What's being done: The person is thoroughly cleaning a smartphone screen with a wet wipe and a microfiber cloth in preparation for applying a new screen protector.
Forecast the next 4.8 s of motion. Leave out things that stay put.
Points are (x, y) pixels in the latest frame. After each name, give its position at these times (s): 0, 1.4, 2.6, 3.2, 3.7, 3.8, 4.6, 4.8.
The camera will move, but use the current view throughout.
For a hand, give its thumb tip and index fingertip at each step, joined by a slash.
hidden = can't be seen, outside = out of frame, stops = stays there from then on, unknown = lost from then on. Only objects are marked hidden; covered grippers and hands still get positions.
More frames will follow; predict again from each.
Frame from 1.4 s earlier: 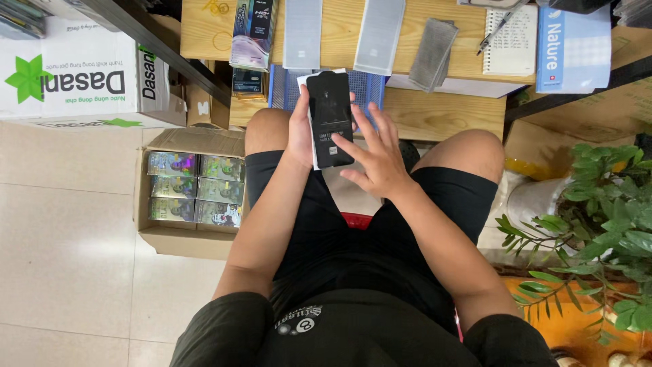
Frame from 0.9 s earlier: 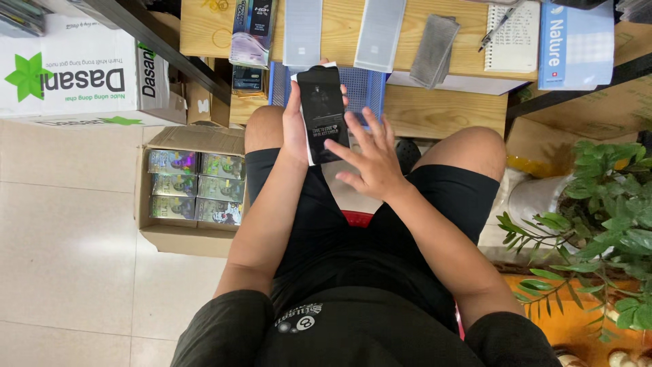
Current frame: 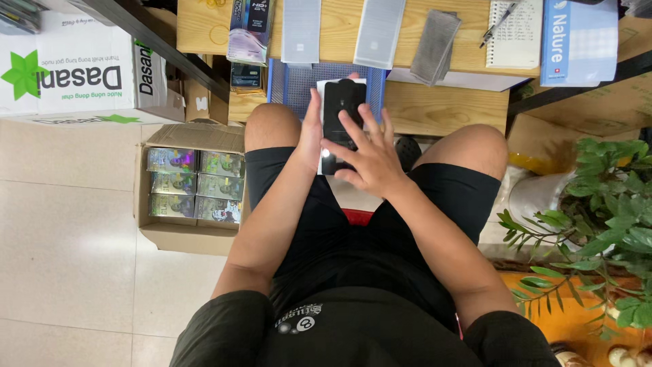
black glass screen protector: (342, 124) (356, 138) (313, 104) (310, 108) (322, 105) (321, 107) (314, 106) (321, 105)
white paper sleeve: (321, 124) (335, 135) (329, 105) (300, 129) (315, 127) stops
left hand: (308, 84)/(358, 83) (343, 102)/(372, 109) (286, 82)/(322, 71) (273, 87)/(288, 68) (285, 86)/(300, 66) (288, 88)/(302, 69) (273, 87)/(293, 69) (280, 87)/(296, 68)
right hand: (334, 177)/(319, 144) (375, 129)/(385, 89) (352, 188)/(336, 151) (349, 164)/(348, 131) (334, 173)/(334, 138) (333, 176)/(332, 140) (354, 161)/(355, 120) (347, 172)/(343, 134)

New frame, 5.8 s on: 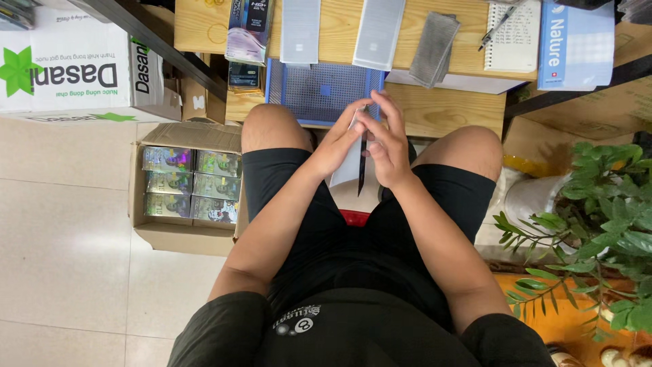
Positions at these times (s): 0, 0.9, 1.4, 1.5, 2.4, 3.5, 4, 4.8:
black glass screen protector: (363, 158) (363, 161) (358, 141) (357, 140) (387, 124) (380, 129) (375, 137) (355, 145)
white paper sleeve: (348, 161) (350, 161) (354, 138) (354, 136) (343, 130) (345, 132) (352, 136) (344, 101)
left hand: (360, 121)/(372, 101) (363, 120)/(376, 106) (364, 129)/(354, 89) (362, 129)/(353, 88) (343, 116)/(342, 80) (348, 103)/(357, 99) (350, 107)/(367, 111) (325, 102)/(375, 117)
right hand: (373, 145)/(358, 112) (389, 139)/(363, 110) (387, 133)/(378, 97) (381, 141)/(373, 103) (410, 109)/(372, 95) (401, 117)/(371, 105) (387, 120)/(391, 116) (405, 97)/(407, 96)

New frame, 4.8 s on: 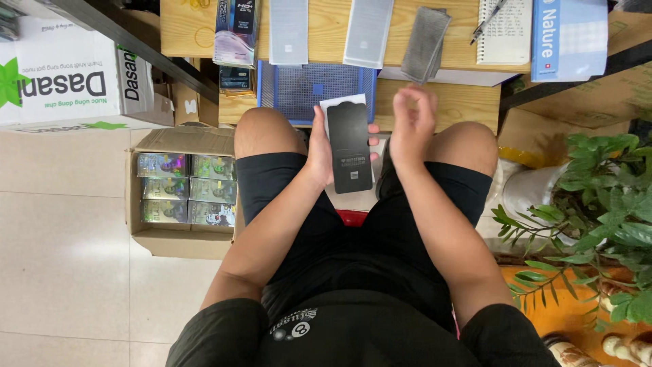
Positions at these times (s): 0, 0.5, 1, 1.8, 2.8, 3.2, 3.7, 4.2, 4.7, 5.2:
black glass screen protector: (349, 146) (348, 145) (339, 140) (327, 126) (353, 151) (354, 153) (344, 134) (346, 146) (339, 141) (341, 136)
white paper sleeve: (336, 102) (326, 108) (317, 102) (303, 93) (344, 117) (348, 118) (330, 99) (333, 107) (326, 100) (324, 99)
gray microfiber cloth: (426, 44) (422, 56) (416, 90) (350, 153) (377, 129) (379, 126) (333, 156) (367, 121) (356, 132) (331, 153)
left hand: (317, 104)/(368, 117) (327, 110)/(368, 107) (310, 102)/(368, 110) (297, 96)/(344, 94) (355, 117)/(362, 106) (352, 115)/(363, 109) (320, 107)/(361, 119) (334, 106)/(368, 109) (324, 104)/(359, 106) (323, 109)/(355, 117)
right hand: (398, 95)/(400, 95) (413, 69)/(438, 68) (425, 87)/(432, 75) (347, 142)/(363, 147) (379, 117)/(391, 119) (382, 117)/(391, 119) (351, 151)/(336, 148) (377, 120)/(376, 115) (365, 132)/(366, 127) (350, 151)/(331, 146)

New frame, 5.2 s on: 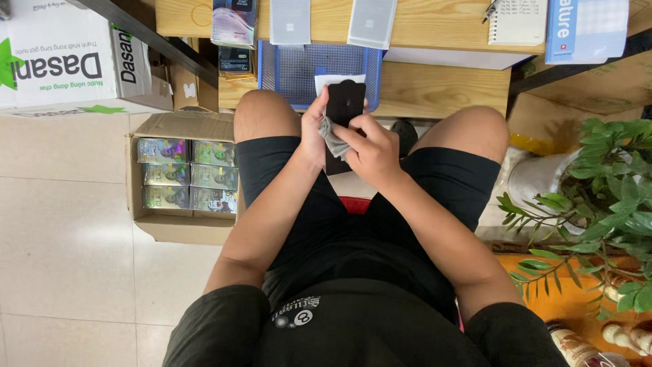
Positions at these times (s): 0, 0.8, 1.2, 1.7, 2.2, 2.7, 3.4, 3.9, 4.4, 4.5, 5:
black glass screen protector: (344, 120) (338, 120) (338, 99) (332, 102) (345, 135) (342, 130) (322, 99) (335, 127) (316, 104) (315, 104) (333, 114)
white paper sleeve: (327, 81) (316, 74) (321, 75) (309, 67) (331, 88) (327, 92) (292, 64) (324, 78) (288, 58) (286, 58) (307, 69)
gray microfiber cloth: (334, 137) (401, 107) (349, 118) (343, 130) (344, 98) (348, 100) (328, 139) (336, 105) (320, 171) (325, 175) (363, 138)
left hand: (325, 91)/(359, 99) (311, 79)/(356, 82) (315, 82)/(345, 88) (303, 75)/(346, 74) (340, 92)/(355, 86) (330, 91)/(353, 87) (289, 73)/(325, 60) (322, 84)/(349, 87) (284, 66)/(330, 64) (281, 66)/(329, 62) (300, 76)/(351, 79)
right hand: (354, 135)/(333, 130) (407, 105)/(406, 104) (330, 136)/(322, 121) (337, 137)/(323, 124) (353, 107)/(343, 87) (355, 114)/(351, 92) (336, 150)/(333, 129) (345, 115)/(337, 97) (326, 170)/(309, 167) (341, 169)/(321, 164) (360, 129)/(370, 122)

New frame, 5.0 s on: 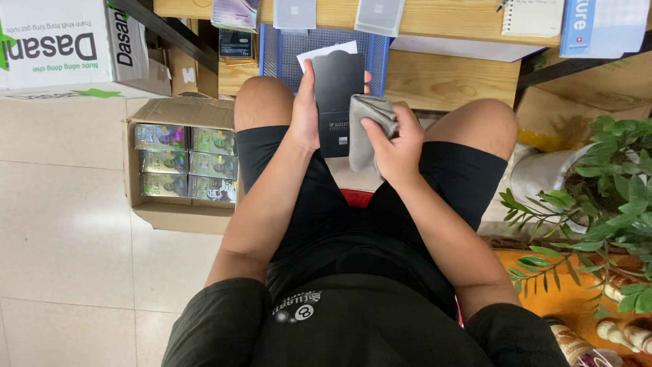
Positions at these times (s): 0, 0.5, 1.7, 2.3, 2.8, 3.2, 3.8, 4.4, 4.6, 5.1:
black glass screen protector: (339, 103) (312, 83) (324, 93) (331, 94) (316, 91) (323, 100) (365, 126) (349, 104) (359, 109) (362, 106)
white paper sleeve: (314, 54) (277, 38) (293, 50) (304, 54) (280, 48) (293, 51) (353, 79) (335, 66) (346, 102) (327, 67)
gray microfiber cloth: (370, 128) (356, 141) (345, 133) (328, 147) (380, 119) (390, 119) (403, 93) hidden hidden hidden
left hand: (306, 61)/(359, 67) (269, 49)/(318, 35) (286, 58)/(339, 53) (301, 61)/(335, 40) (275, 54)/(310, 29) (285, 58)/(326, 39) (353, 84)/(382, 90) (331, 73)/(335, 58) (333, 71)/(343, 50) (331, 75)/(353, 84)
right hand: (367, 119)/(377, 113) (352, 135)/(362, 134) (348, 127)/(355, 120) (330, 137)/(331, 133) (378, 110)/(388, 117) (403, 94)/(403, 95) (391, 86)/(389, 99) (345, 128)/(373, 82) (355, 121)/(379, 80) (388, 107)/(356, 97)

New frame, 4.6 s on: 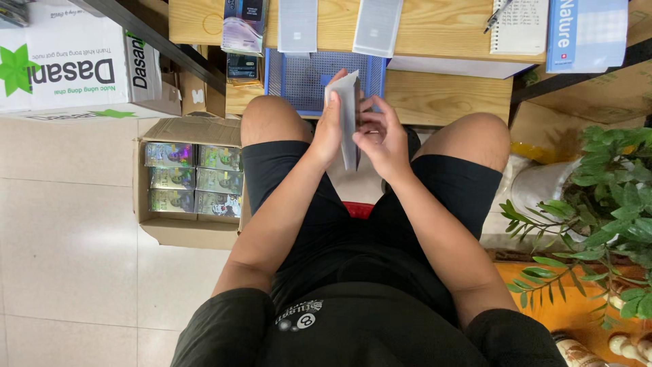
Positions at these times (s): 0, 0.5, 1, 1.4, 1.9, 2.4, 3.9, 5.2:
black glass screen protector: (358, 124) (360, 122) (333, 116) (342, 123) (315, 103) (326, 106) (360, 124) (370, 134)
white paper sleeve: (345, 118) (327, 86) (307, 76) (317, 82) (281, 69) (305, 109) (347, 104) (353, 116)
gray microfiber cloth: hidden hidden (366, 103) (379, 108) (369, 140) (371, 148) (387, 114) (400, 99)
left hand: (332, 90)/(342, 71) (330, 94)/(351, 102) (298, 81)/(358, 95) (312, 83)/(367, 92) (275, 74)/(318, 62) (288, 72)/(343, 69) (365, 98)/(375, 99) (361, 110)/(381, 100)
right hand: (354, 136)/(376, 98) (384, 122)/(355, 113) (385, 113)/(386, 122) (378, 108)/(374, 104) (354, 145)/(361, 112) (351, 150)/(355, 128) (385, 104)/(399, 96) (398, 92)/(411, 93)

